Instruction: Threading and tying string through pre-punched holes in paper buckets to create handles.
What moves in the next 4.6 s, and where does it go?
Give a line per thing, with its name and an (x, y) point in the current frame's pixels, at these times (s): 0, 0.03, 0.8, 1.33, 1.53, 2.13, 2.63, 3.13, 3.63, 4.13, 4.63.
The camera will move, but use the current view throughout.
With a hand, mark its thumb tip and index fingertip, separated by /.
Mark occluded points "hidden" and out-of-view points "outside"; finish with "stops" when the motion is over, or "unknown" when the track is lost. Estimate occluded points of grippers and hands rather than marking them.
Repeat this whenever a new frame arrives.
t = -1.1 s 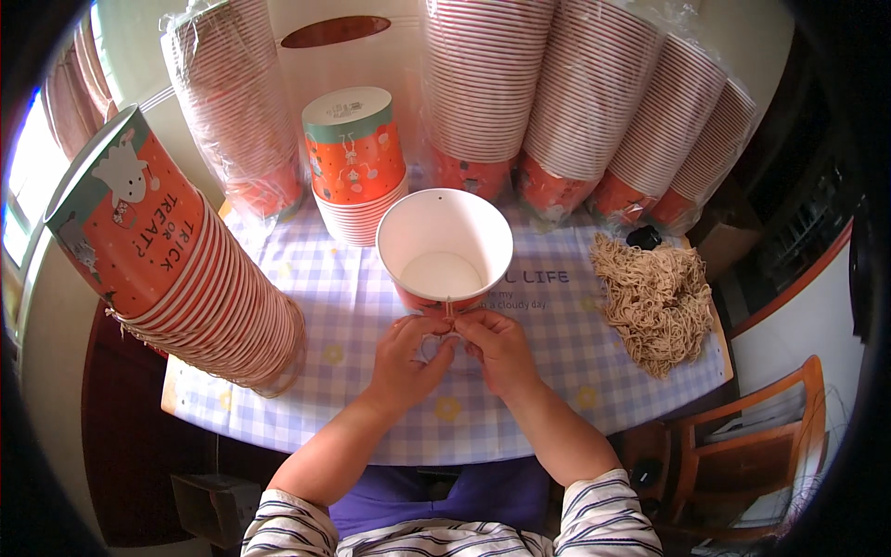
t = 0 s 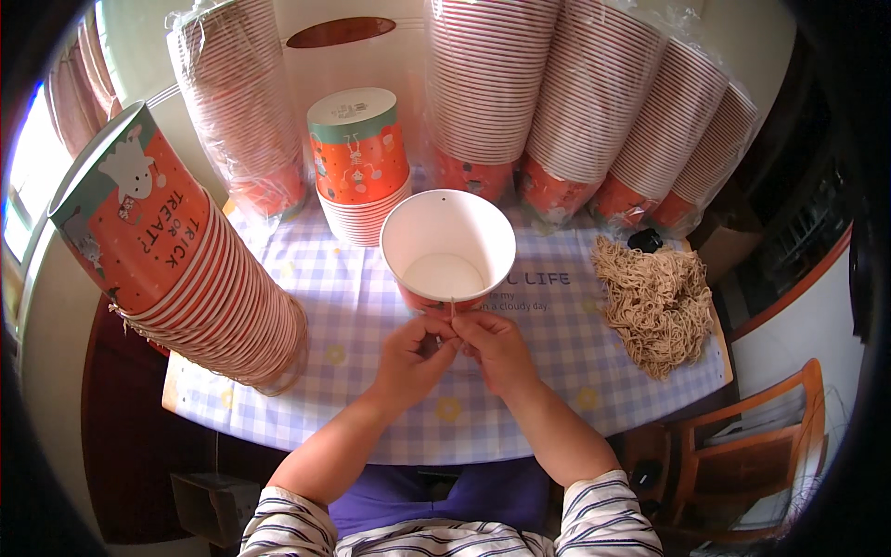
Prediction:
left hand: (452, 344)/(449, 339) (452, 344)/(449, 339) (440, 326)/(435, 322) (447, 328)/(447, 317) (443, 328)/(442, 323) (441, 328)/(441, 323) (437, 327)/(439, 323) (437, 330)/(444, 327) (440, 335)/(445, 334) (439, 336)/(446, 337) (422, 323)/(433, 336)

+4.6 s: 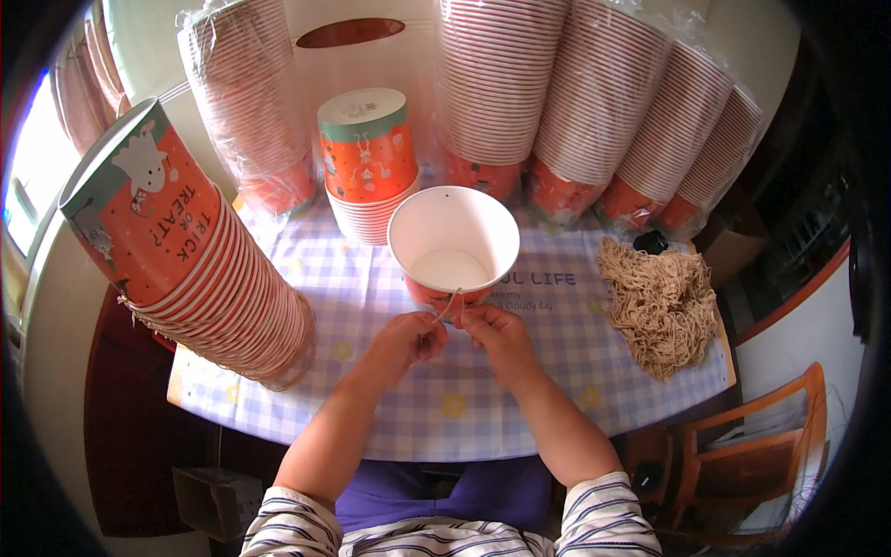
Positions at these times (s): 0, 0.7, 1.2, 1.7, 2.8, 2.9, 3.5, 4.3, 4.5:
piece of tan twine: (450, 311) (451, 319) (460, 320) (462, 328) (465, 313) (467, 312) (460, 319) (497, 309) (492, 336)
left hand: (430, 321)/(440, 334) (445, 336)/(448, 350) (455, 355)/(449, 368) (459, 357)/(455, 366) (451, 305)/(455, 286) (451, 304)/(454, 287) (447, 298)/(447, 291) (461, 347)/(458, 324) (484, 360)/(488, 355)
right hand: (464, 317)/(455, 316) (451, 330)/(449, 325) (465, 302)/(458, 304) (465, 299)/(457, 317) (454, 320)/(447, 316) (455, 319)/(447, 315) (448, 322)/(442, 315) (527, 283)/(510, 292) (532, 280)/(514, 290)

